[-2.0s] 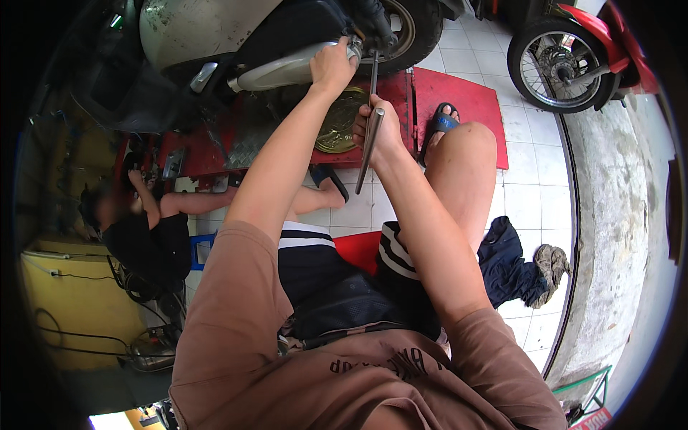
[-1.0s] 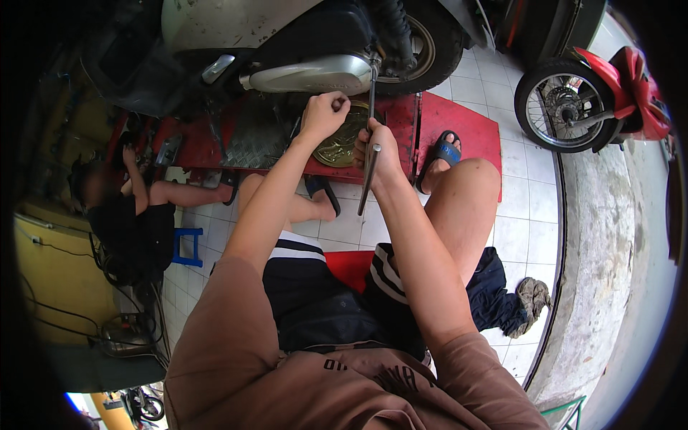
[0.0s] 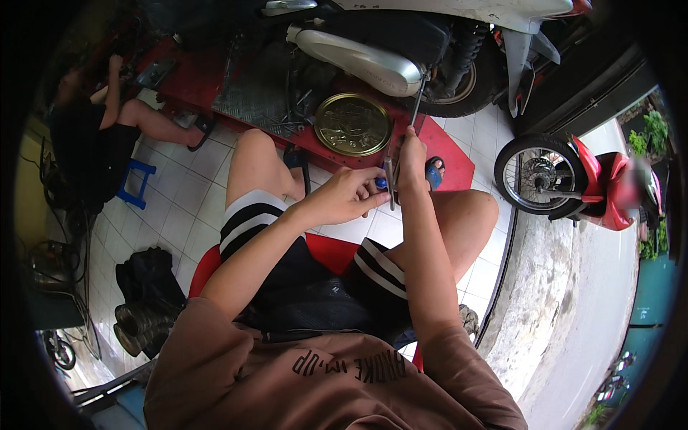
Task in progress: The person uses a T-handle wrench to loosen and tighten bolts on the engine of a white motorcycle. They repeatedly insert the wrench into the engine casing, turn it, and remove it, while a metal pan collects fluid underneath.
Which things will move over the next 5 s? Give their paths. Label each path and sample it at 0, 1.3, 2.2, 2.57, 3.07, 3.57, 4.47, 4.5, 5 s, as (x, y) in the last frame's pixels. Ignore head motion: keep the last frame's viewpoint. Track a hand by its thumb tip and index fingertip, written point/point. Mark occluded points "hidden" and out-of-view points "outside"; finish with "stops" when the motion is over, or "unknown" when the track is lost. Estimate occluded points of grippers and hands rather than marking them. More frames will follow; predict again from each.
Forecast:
metal T-handle wrench: (410, 134) (382, 134) (399, 118) (414, 111) (397, 119) (400, 125) (441, 141) (448, 137) (484, 168)
left hand: (383, 196)/(386, 184) (345, 152)/(333, 141) (383, 208)/(383, 163) (389, 199)/(389, 142) (376, 194)/(367, 166) (375, 161)/(378, 137) (293, 95)/(291, 125) (320, 100)/(318, 124) (416, 100)/(416, 88)
right hand: (411, 126)/(395, 142) (379, 136)/(374, 141) (392, 115)/(386, 127) (396, 110)/(390, 121) (401, 107)/(393, 118) (396, 108)/(390, 119) (439, 126)/(442, 151) (449, 127)/(450, 153) (490, 150)/(486, 167)

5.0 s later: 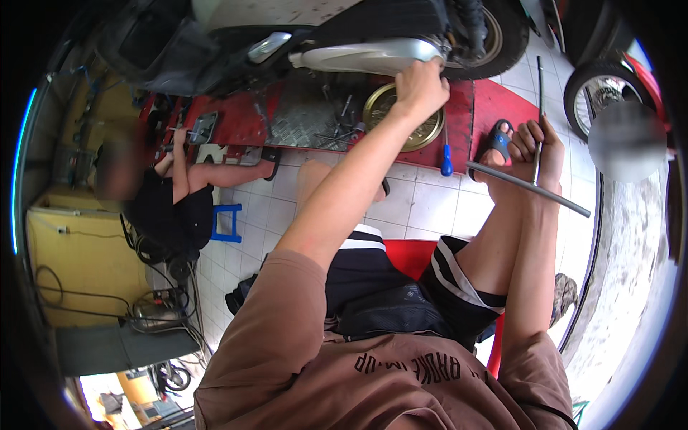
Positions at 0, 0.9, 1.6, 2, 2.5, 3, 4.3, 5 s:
metal T-handle wrench: (540, 140) (522, 146) (466, 153) (418, 123) (391, 114) (359, 122) (340, 125) (351, 118)
left hand: (444, 80)/(439, 66) (411, 124)/(405, 127) (470, 240)/(477, 229) (435, 184)/(431, 181) (406, 168)/(398, 170) (364, 166)/(357, 170) (359, 190)/(356, 163) (378, 195)/(358, 154)
right hand: (540, 115)/(540, 139) (521, 115)/(525, 139) (459, 133)/(467, 156) (412, 95)/(421, 118) (388, 86)/(394, 106) (366, 90)/(366, 110) (331, 130)/(338, 140) (345, 116)/(351, 127)

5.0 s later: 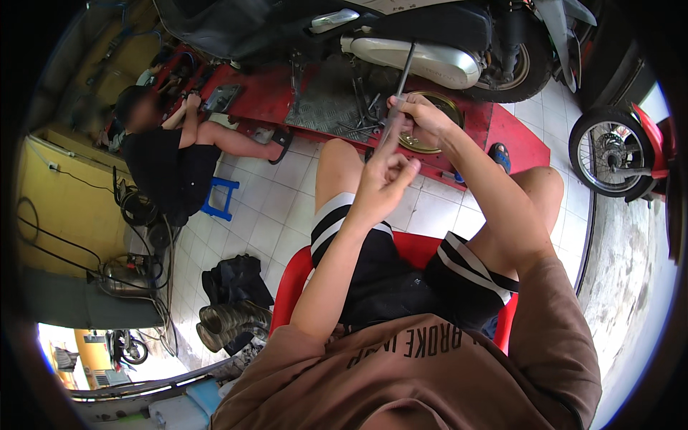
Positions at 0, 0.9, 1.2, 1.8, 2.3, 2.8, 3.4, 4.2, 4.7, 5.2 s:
metal T-handle wrench: (398, 97) (401, 103) (399, 99) (395, 101) (404, 92) (405, 94) (417, 99) (380, 94) (382, 95) (387, 92)
left hand: (413, 164)/(398, 128) (531, 319)/(525, 319) (519, 373)/(525, 372) (514, 313)/(530, 296) (212, 80)/(198, 65) (256, 89)/(248, 77) outside (396, 130)/(385, 120) (370, 119)/(364, 117) (404, 142)/(404, 120)
right hand: (390, 97)/(392, 108) (398, 93)/(398, 103) (398, 93)/(396, 102) (398, 90)/(396, 100) (404, 91)/(404, 102) (403, 96)/(403, 107) (407, 93)/(405, 105) (371, 101)/(373, 109) (386, 83)/(387, 95) (393, 74)/(389, 84)

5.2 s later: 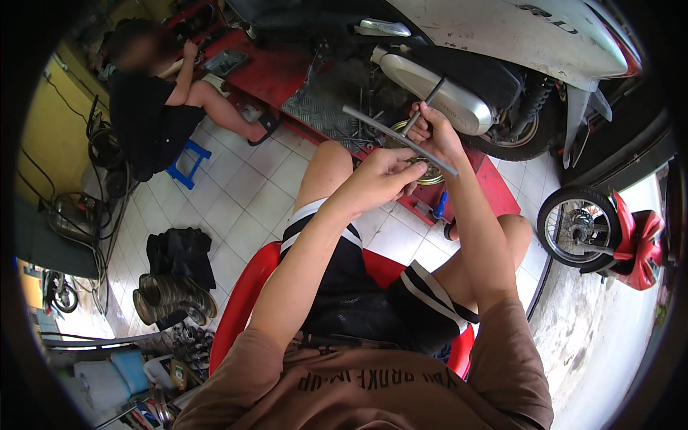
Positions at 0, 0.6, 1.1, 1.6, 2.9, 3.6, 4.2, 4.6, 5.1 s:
metal T-handle wrench: (415, 118) (418, 121) (423, 123) (420, 123) (423, 122) (423, 133) (436, 146) (438, 147) (442, 198)
left hand: (421, 172)/(423, 150) (423, 171)/(405, 139) (426, 191)/(410, 145) (421, 181)/(392, 141) (422, 205)/(412, 185) (402, 173)/(409, 171) (414, 172)/(417, 185) (413, 178)/(410, 191) (423, 229)/(412, 234)
right hand: (423, 103)/(416, 110) (428, 104)/(420, 110) (433, 104)/(425, 110) (430, 104)/(424, 111) (433, 106)/(428, 113) (434, 108)/(430, 119) (444, 91)/(458, 81) (449, 88)/(461, 80) (443, 151)/(446, 143)

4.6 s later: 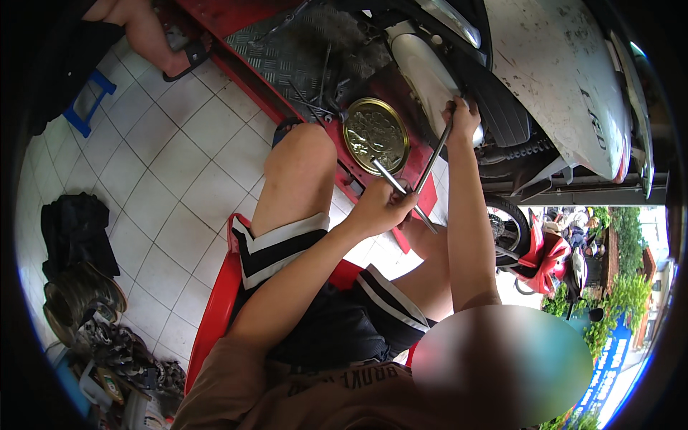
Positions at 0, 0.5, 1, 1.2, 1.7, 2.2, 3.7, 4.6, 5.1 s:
metal T-handle wrench: (432, 161) (411, 206) (395, 205) (400, 187) (415, 128) (416, 114) (398, 82) (404, 92) (408, 91)
left hand: (414, 199)/(406, 211) (405, 248)/(389, 249) (401, 246)/(387, 243) (399, 231)/(388, 230) (404, 187)/(404, 178) (396, 157)/(398, 153) (375, 75)/(379, 81) (350, 121)/(346, 62) (377, 150)/(363, 103)
right hand: (454, 98)/(464, 92) (411, 148)/(413, 139) (389, 157)/(389, 159) (397, 142)/(392, 146) (425, 98)/(413, 101) (428, 82)/(413, 83) (393, 67)/(385, 71) (389, 86)/(382, 99) (403, 85)/(390, 94)

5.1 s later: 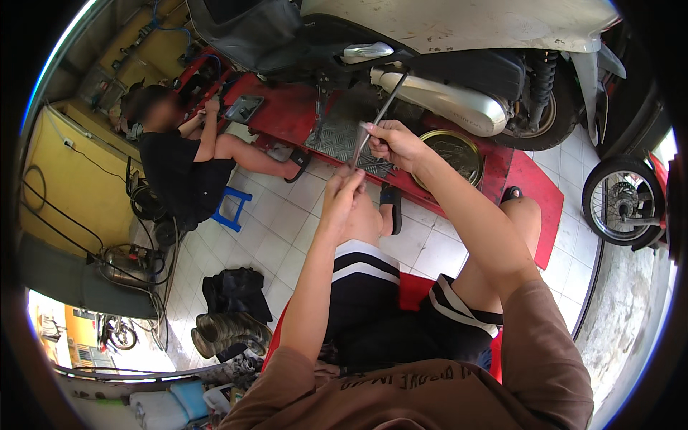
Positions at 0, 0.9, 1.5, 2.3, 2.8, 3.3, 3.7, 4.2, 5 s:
metal T-handle wrench: (373, 125) (379, 128) (380, 131) (379, 132) (383, 133) (385, 135) (383, 133) (393, 133) (455, 194)
left hand: (368, 176)/(354, 151) (387, 197)/(381, 160) (386, 196)/(373, 165) (390, 199)/(380, 165) (388, 193)/(373, 168) (388, 194)/(381, 171) (400, 203)/(387, 169) (385, 196)/(379, 169) (403, 83)/(399, 74)
right hand: (366, 123)/(364, 135) (377, 121)/(373, 131) (379, 119)/(376, 127) (382, 116)/(378, 124) (384, 118)/(381, 125) (389, 115)/(385, 123) unknown

